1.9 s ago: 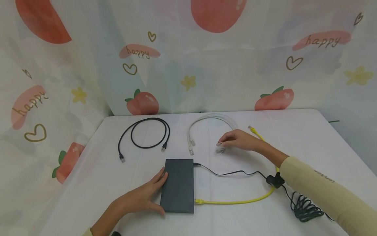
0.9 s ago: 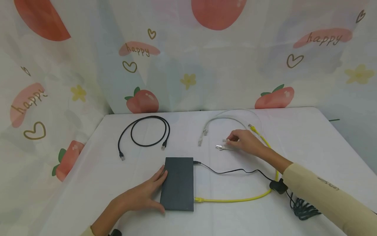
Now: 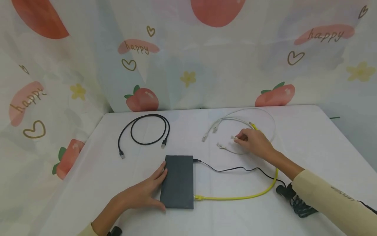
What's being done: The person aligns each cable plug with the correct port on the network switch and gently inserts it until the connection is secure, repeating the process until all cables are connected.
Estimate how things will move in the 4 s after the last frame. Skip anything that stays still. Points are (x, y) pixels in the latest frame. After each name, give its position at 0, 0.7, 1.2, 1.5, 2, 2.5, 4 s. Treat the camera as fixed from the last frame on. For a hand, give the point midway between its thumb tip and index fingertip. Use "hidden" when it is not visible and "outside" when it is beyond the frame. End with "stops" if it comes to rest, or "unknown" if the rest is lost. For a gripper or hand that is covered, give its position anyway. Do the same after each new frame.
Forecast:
light gray ethernet cable: (265, 112) (267, 117) (270, 124) (273, 129) (270, 137) (265, 145) (264, 152)
right hand: (242, 141) (241, 147) (240, 153) (239, 159) (234, 169) (229, 176) (217, 189)

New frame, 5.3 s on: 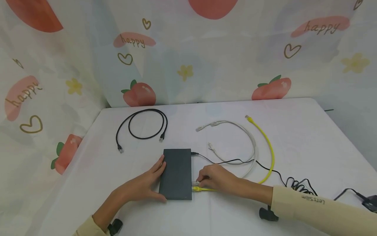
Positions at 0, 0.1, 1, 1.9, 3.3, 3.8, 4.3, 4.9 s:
light gray ethernet cable: (257, 146) (257, 146) (256, 148) (255, 147) (252, 159) (251, 156) (252, 153) (253, 153)
right hand: (205, 185) (205, 185) (202, 185) (201, 185) (222, 122) (224, 122) (225, 121) (229, 117)

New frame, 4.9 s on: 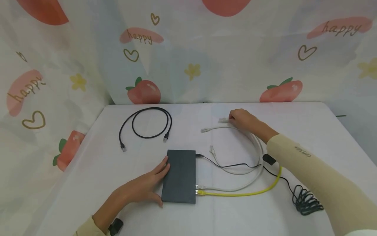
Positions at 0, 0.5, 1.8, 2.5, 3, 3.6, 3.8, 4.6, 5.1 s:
light gray ethernet cable: (263, 159) (265, 160) (267, 167) stops
light gray ethernet cable: (258, 147) (258, 147) (250, 172) (260, 147) (267, 144) (271, 145) (278, 138) (311, 153) (308, 168)
right hand: (236, 120) (242, 120) (215, 127) (229, 110) (249, 96) (299, 76) (328, 66) (354, 101) (296, 132)

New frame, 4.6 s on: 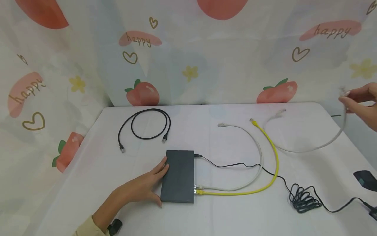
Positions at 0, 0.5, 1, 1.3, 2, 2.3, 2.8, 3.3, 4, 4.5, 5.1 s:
light gray ethernet cable: (306, 151) (303, 165) (284, 169) (276, 172) (278, 156) (276, 159) (276, 163) (276, 165) (281, 167) stops
right hand: (345, 100) (291, 131) (255, 148) (247, 155) (230, 167) (226, 171) (215, 181) (211, 183) stops

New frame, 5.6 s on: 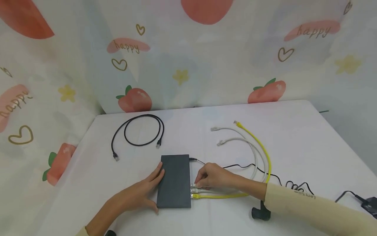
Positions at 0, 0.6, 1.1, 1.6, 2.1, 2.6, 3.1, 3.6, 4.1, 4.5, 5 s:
right hand: (204, 186) (202, 187) (202, 180) (207, 162) (206, 155) (200, 150) (193, 147) (186, 145) (176, 143) (169, 138) (170, 138)

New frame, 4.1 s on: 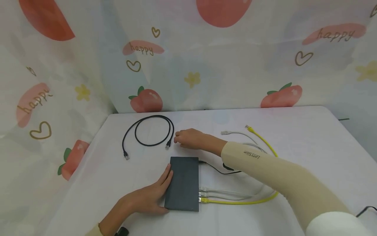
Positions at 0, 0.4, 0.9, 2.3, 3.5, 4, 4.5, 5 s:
black ethernet cable: (150, 132) (149, 131) (149, 132) (157, 133) (177, 132) (198, 129) (229, 123) (271, 135)
right hand: (185, 145) (179, 140) (179, 140) (185, 116) (219, 92) (250, 82) (301, 65) (337, 63)

